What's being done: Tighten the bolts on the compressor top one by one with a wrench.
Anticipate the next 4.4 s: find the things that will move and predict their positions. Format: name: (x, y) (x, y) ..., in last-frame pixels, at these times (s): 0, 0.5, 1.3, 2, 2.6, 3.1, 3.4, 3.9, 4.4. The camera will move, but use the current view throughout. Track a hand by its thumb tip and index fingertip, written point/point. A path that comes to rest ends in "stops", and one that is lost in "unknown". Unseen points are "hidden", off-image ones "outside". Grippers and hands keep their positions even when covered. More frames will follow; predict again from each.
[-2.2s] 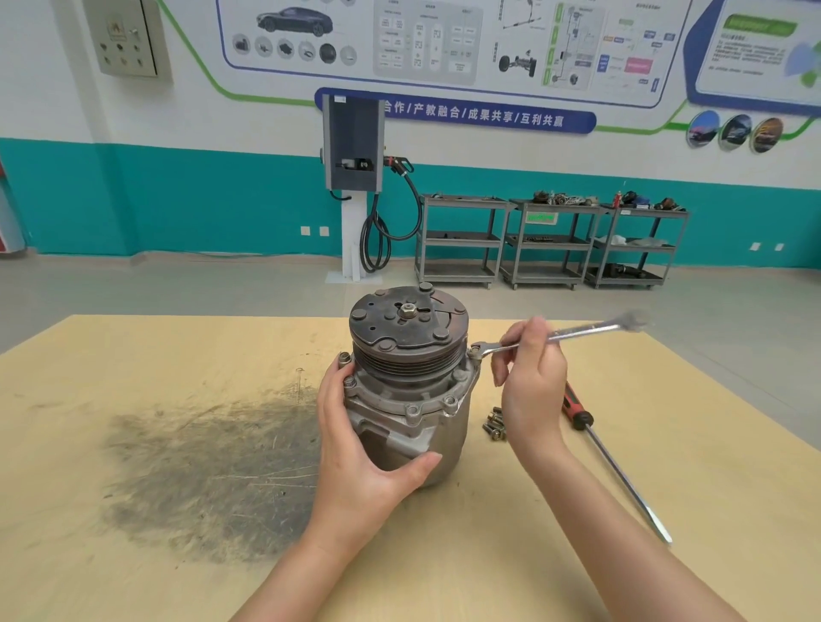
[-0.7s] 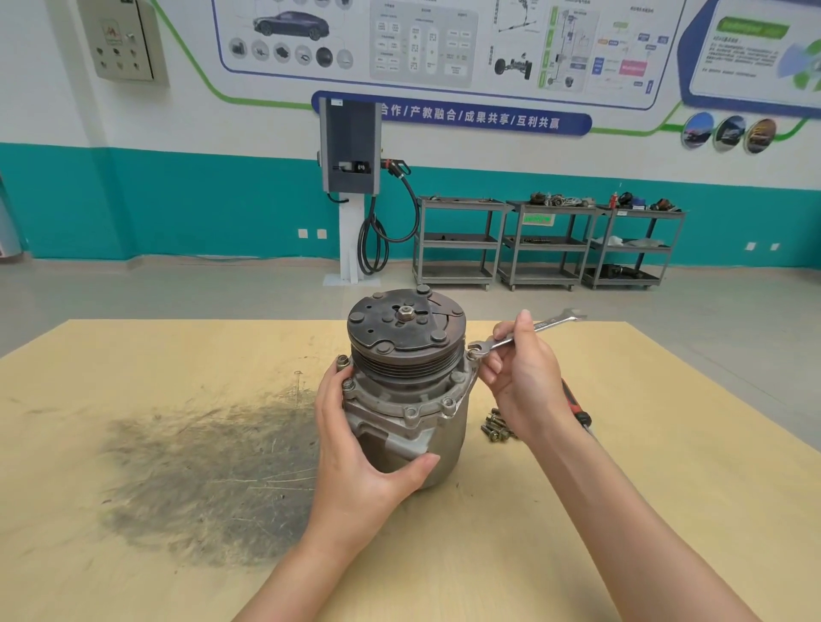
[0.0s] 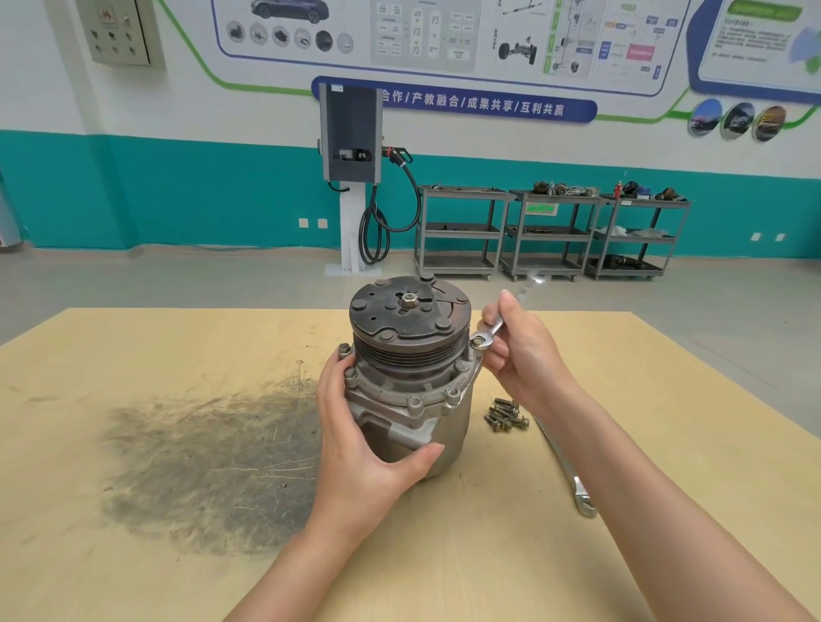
silver open-end wrench: (504, 314) (549, 393) (494, 295) (562, 336) (524, 310) (567, 361) (552, 391) (545, 398) (523, 403)
right hand: (502, 293)/(484, 322) (508, 341)/(487, 349) (483, 278)/(481, 312) (574, 311)/(523, 327) (542, 271)/(528, 298) (590, 334)/(561, 355) (554, 373)/(545, 369) (547, 390)/(535, 384) (514, 405)/(507, 393)

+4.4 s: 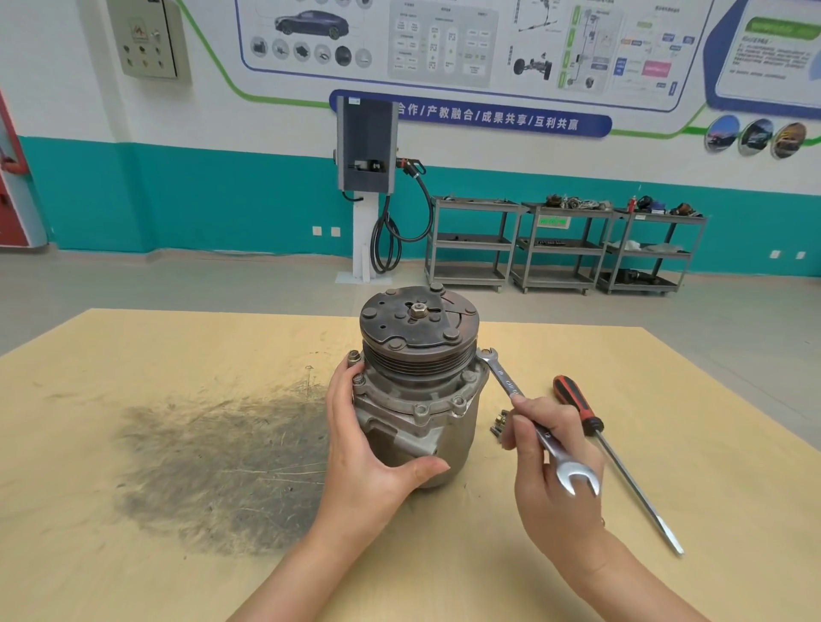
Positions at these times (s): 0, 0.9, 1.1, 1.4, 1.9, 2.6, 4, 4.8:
silver open-end wrench: (529, 414) (561, 400) (577, 329) (551, 323) (544, 334) (542, 330) (576, 346) (575, 354)
right hand: (519, 416)/(513, 403) (561, 385)/(526, 389) (607, 296)/(564, 322) (580, 296)/(557, 313) (569, 307)/(545, 325) (569, 301)/(544, 320) (605, 322)/(560, 338) (603, 325)/(545, 336)

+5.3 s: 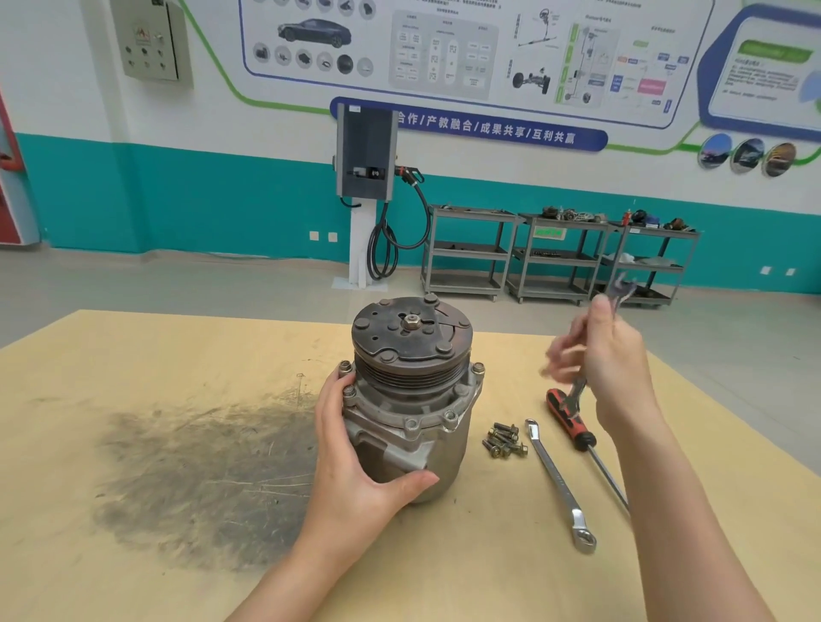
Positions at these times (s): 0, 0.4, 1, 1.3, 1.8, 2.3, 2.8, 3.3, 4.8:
silver open-end wrench: (595, 346) (534, 419) (517, 431) (521, 423) (543, 369) (514, 374) (522, 391) (516, 413) (511, 427)
brass-colored hex bolt: hidden hidden (488, 444) (488, 431) (493, 387) (474, 398) stops
left hand: (440, 480)/(361, 370) (441, 478)/(363, 369) (441, 480)/(364, 369) (438, 489)/(361, 371) (468, 482)/(377, 379) (467, 478)/(382, 382) (443, 468)/(381, 379) stops
right hand: (601, 298)/(570, 338) (513, 431)/(509, 435) (482, 450)/(494, 441) (490, 434)/(496, 435) (497, 395)/(499, 386) (462, 399)/(473, 398) (473, 395)/(484, 397) (463, 397)/(489, 401) (476, 394)/(470, 389)

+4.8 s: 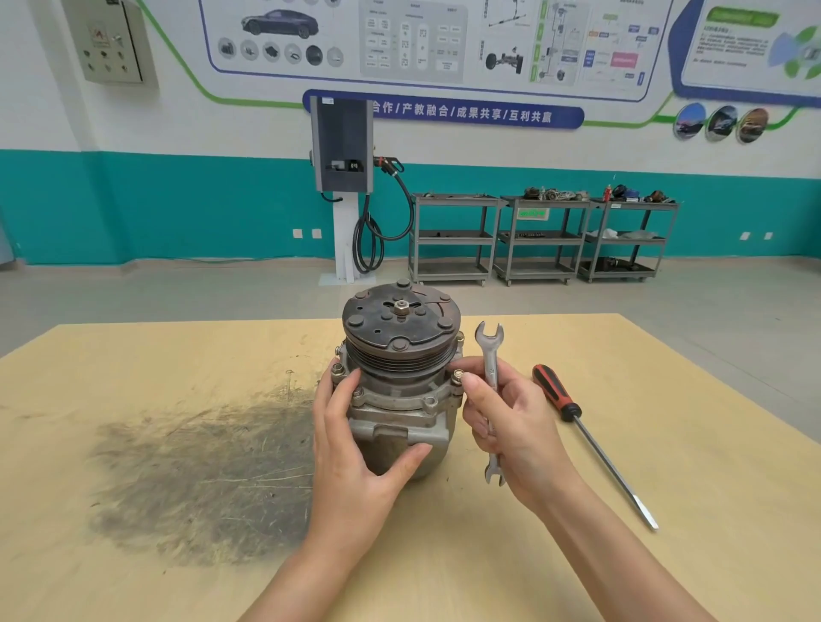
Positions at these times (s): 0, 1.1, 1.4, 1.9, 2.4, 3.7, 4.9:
silver open-end wrench: (491, 401) (498, 405) (496, 405) (495, 404) (523, 397) (528, 366) (551, 372)
right hand: (457, 373)/(451, 369) (458, 374)/(456, 373) (456, 379)/(456, 369) (453, 376)/(456, 374) (533, 350)/(498, 391) (521, 354)/(514, 362) (543, 357)/(531, 369)

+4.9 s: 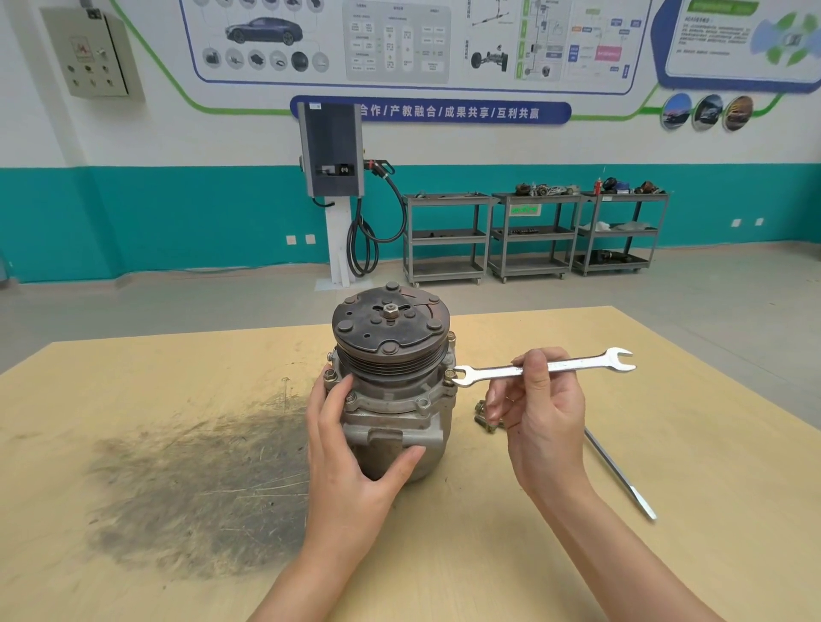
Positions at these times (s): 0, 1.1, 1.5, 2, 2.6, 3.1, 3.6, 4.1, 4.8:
silver open-end wrench: (541, 368) (528, 366) (548, 375) (555, 376) (518, 427) (538, 370) (537, 371) (566, 418) (528, 417)
right hand: (533, 353)/(522, 366) (533, 346)/(501, 367) (527, 349)/(496, 374) (543, 347)/(504, 371) (474, 382)/(463, 390) (533, 349)/(498, 369) (519, 349)/(490, 376) (536, 380)/(503, 390) (480, 380)/(463, 396)

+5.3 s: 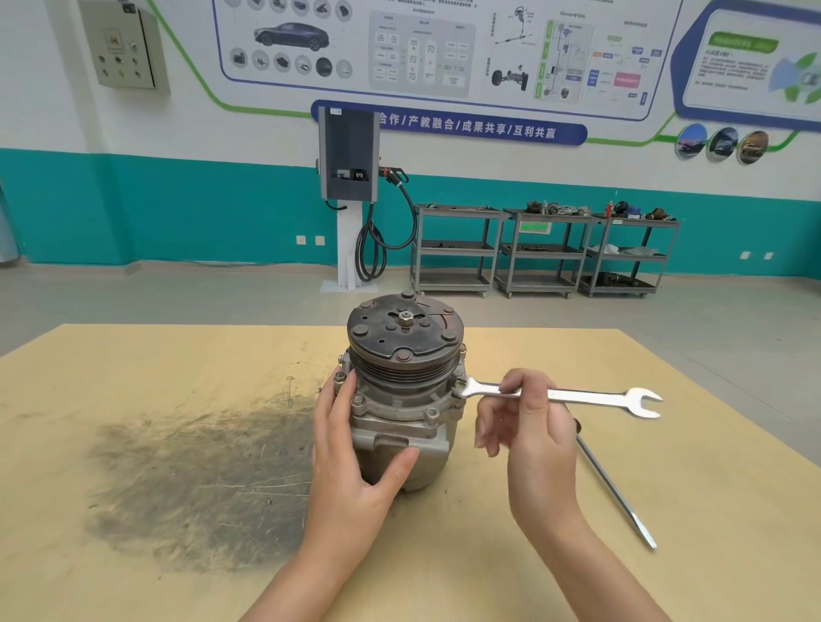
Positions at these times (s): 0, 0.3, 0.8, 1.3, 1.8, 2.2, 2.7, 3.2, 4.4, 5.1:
silver open-end wrench: (557, 395) (558, 401) (559, 438) (528, 397) (540, 413) (548, 394) (494, 355) (539, 444) (487, 347) (516, 447)
right hand: (537, 364)/(500, 391) (516, 371)/(493, 397) (520, 392)/(493, 405) (516, 379)/(480, 403) (520, 393)/(482, 417) (539, 377)/(504, 396) (491, 334)/(476, 363) (495, 396)/(473, 402) (480, 326)/(474, 359) (478, 395)/(463, 402)

